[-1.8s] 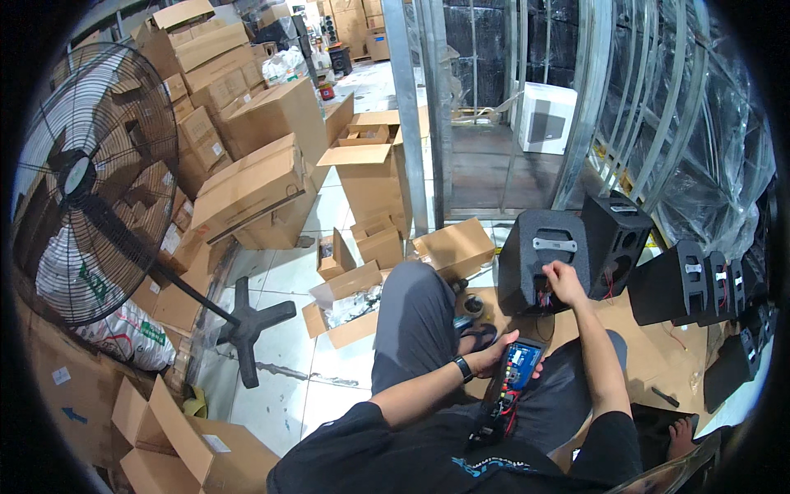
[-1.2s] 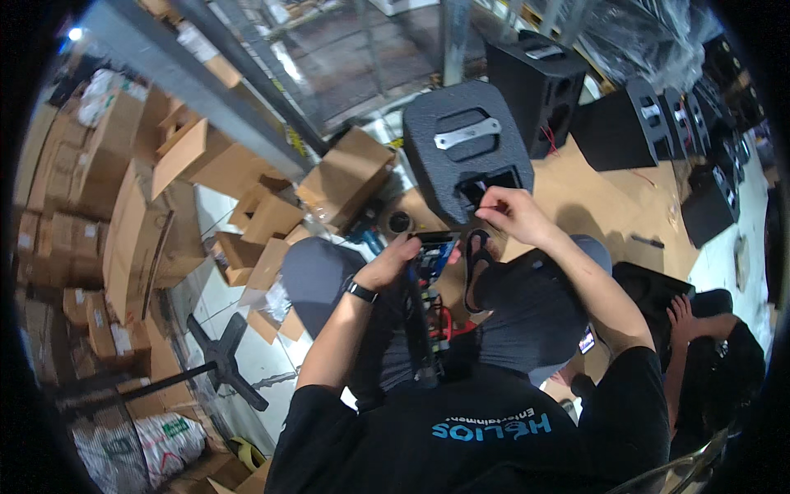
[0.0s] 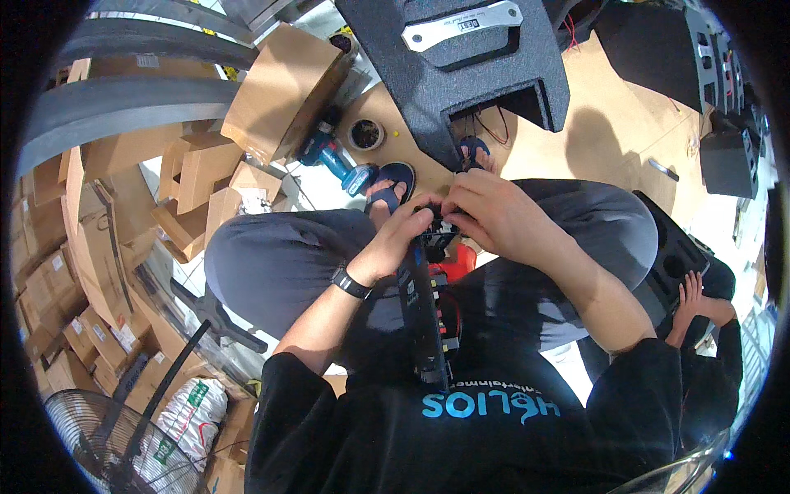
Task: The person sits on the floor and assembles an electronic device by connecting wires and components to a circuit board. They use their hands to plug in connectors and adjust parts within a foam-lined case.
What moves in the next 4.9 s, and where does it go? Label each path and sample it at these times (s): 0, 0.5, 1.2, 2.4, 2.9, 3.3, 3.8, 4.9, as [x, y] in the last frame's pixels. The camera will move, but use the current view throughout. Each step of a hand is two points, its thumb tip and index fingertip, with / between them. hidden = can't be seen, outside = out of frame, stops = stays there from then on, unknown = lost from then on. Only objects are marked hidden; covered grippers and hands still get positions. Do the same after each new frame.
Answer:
thin black wire with white connector: [444, 215] [453, 184] [448, 190] stops
left hand: [427, 217]/[447, 206] [429, 213]/[449, 208] [431, 214]/[452, 211] [436, 215]/[456, 215] [435, 215]/[453, 216] [436, 218]/[455, 219] [435, 217]/[455, 219] [438, 218]/[455, 229]
right hand: [453, 225]/[449, 209] [452, 224]/[453, 215] [464, 237]/[455, 227] stops

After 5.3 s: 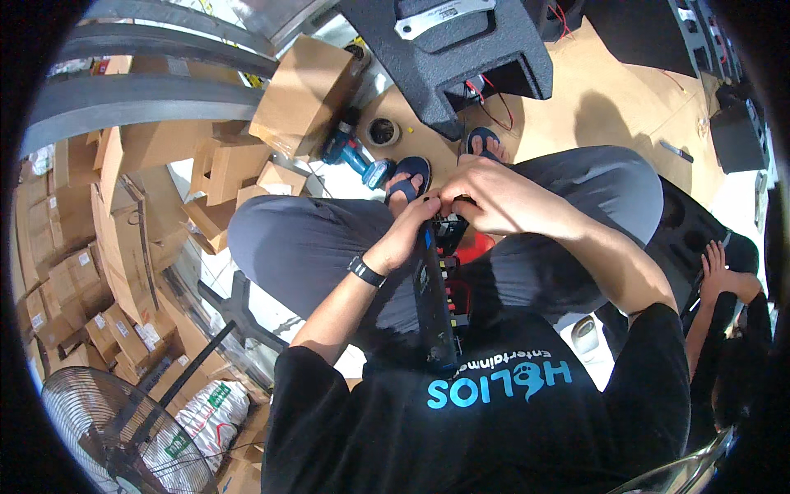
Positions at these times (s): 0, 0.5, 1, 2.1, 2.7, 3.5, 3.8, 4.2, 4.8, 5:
black amplifier module with blue circuit board: [439, 287] [434, 260] [427, 278] [366, 230] [440, 182] [420, 170] [416, 175] [415, 187] [421, 197] [413, 201]
thin black wire with white connector: [449, 198] [450, 174] [468, 114] hidden [455, 136] [436, 131] [432, 137] [430, 134] [436, 134] [435, 139]
left hand: [432, 193]/[451, 204] [408, 194]/[424, 181] [395, 222]/[425, 202] [305, 198]/[333, 162] [455, 186]/[429, 151] [440, 172]/[407, 146] [434, 176]/[405, 147] [424, 178]/[409, 161] [421, 177]/[412, 163] [414, 172]/[406, 164]
right hand: [463, 207]/[452, 207] [456, 179]/[449, 174] [473, 112]/[465, 102] [454, 107]/[453, 109] [451, 145]/[449, 139] [426, 165]/[426, 155] [422, 172]/[423, 163] [410, 175]/[411, 169] [411, 171]/[416, 164] [413, 175]/[433, 163]

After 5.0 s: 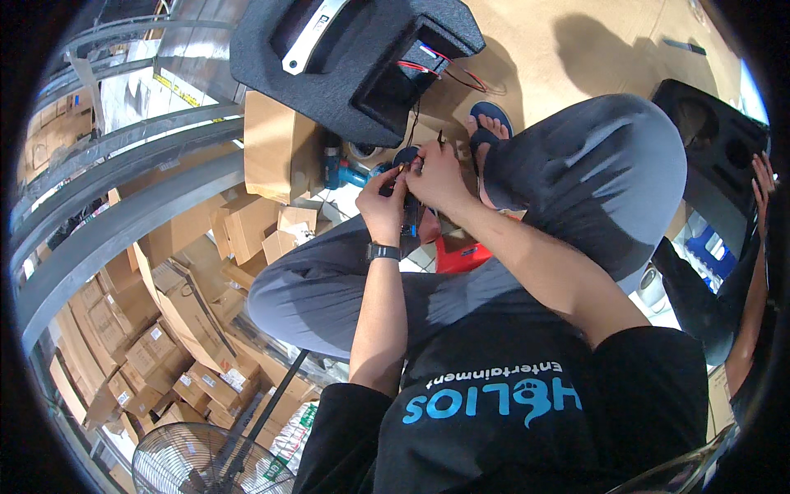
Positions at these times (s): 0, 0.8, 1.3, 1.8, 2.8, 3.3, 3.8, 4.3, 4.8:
black amplifier module with blue circuit board: [413, 204] [410, 197] [409, 203] [403, 202] [402, 188] stops
thin black wire with white connector: [412, 133] [406, 183] [403, 189] [392, 189] [401, 139] stops
left hand: [403, 176]/[394, 170] [402, 190]/[396, 189] [391, 198]/[393, 191] [386, 193]/[387, 188] [376, 186]/[374, 183] [376, 183]/[375, 181] [379, 187]/[379, 182] [381, 191]/[376, 185] [378, 178]/[372, 174]
right hand: [403, 179]/[423, 157] [401, 218]/[431, 169] [401, 222]/[429, 170] [398, 219]/[424, 167] [384, 212]/[413, 164] stops

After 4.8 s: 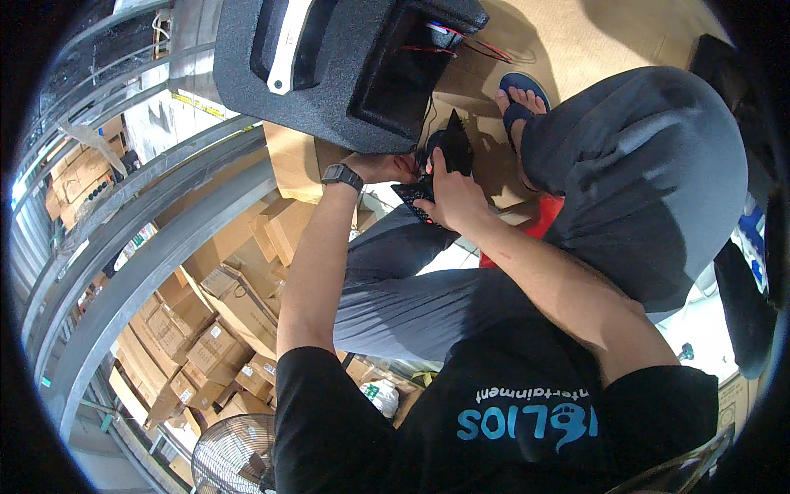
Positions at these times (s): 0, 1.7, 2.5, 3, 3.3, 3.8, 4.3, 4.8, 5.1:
black amplifier module with blue circuit board: [432, 182] [436, 182] [473, 139] [510, 142] [553, 123] [521, 99] [540, 124] [529, 131] [525, 122]
thin black wire with white connector: [430, 121] [432, 110] [434, 121] [438, 111] [411, 92] [367, 49] [397, 68] [401, 68] [378, 65]
left hand: [410, 168]/[405, 163] [420, 165]/[413, 162] [439, 124]/[441, 132] [455, 127]/[441, 112] [404, 107]/[415, 72] [372, 61]/[367, 43] [398, 73]/[390, 62] [406, 76]/[395, 63] [388, 74]/[373, 54]
right hand: [420, 205]/[443, 151] [432, 189]/[443, 139] [466, 164]/[488, 101] [515, 150]/[505, 63] [527, 118]/[487, 17] [452, 47]/[452, 3] [465, 33]/[478, 43] [450, 26]/[477, 48] [451, 22]/[466, 38]

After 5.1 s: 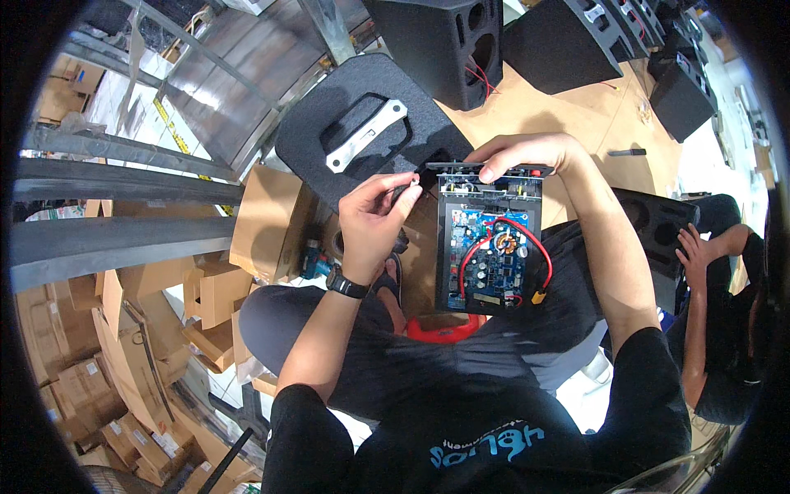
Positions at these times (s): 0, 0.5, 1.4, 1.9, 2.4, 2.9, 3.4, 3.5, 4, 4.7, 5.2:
black amplifier module with blue circuit board: [490, 242] [491, 243] [491, 247] [492, 251] [491, 251] [491, 255] [488, 259] [489, 258] [500, 264] [495, 260] [490, 262]
thin black wire with white connector: [410, 183] [414, 181] [435, 197] [434, 197] [433, 203] [436, 211] [433, 211] stops
left hand: [413, 192]/[410, 175] [413, 184]/[415, 173] [430, 198]/[430, 194] [430, 199]/[433, 194] [432, 206]/[436, 203] [434, 214]/[436, 214] [431, 213]/[431, 211] [429, 214]/[431, 211] [432, 224]/[430, 216] [427, 218]/[430, 217] [426, 217]/[428, 215]
right hand: [478, 177]/[464, 185] [484, 179]/[465, 181] [474, 183]/[463, 192] [473, 193]/[463, 200] [474, 201]/[467, 199] [473, 212]/[462, 197] [466, 204]/[462, 206] [467, 203]/[464, 208] [475, 197]/[463, 205] [471, 193]/[472, 209] [472, 200]/[467, 209]

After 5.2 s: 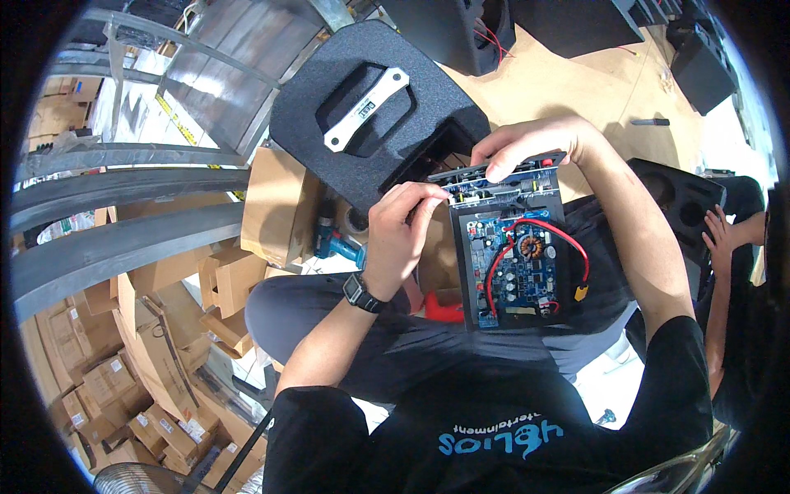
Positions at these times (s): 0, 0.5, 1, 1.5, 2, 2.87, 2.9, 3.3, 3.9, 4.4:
black amplifier module with blue circuit board: [507, 247] [508, 247] [555, 289] [529, 214] [468, 157] [449, 128] [449, 129] stops
thin black wire with white connector: [444, 198] [440, 198] [485, 214] [444, 169] [385, 140] [382, 134] [382, 134] [385, 132] [385, 127] [387, 121]
left hand: [437, 197]/[440, 196] [439, 204]/[437, 194] [479, 211]/[478, 205] [436, 167]/[436, 164] [397, 142]/[380, 130] [393, 133]/[379, 125] [393, 132]/[379, 125] [394, 131]/[381, 124] [394, 131]/[382, 120] [383, 124]/[371, 119]
right hand: [487, 180]/[482, 187] [481, 179]/[484, 184] [531, 200]/[538, 206] [476, 139]/[482, 149] [404, 98]/[416, 106] [417, 93]/[405, 86] [417, 92]/[406, 85] [413, 90]/[400, 73] [403, 130]/[397, 113] [403, 123]/[397, 115]

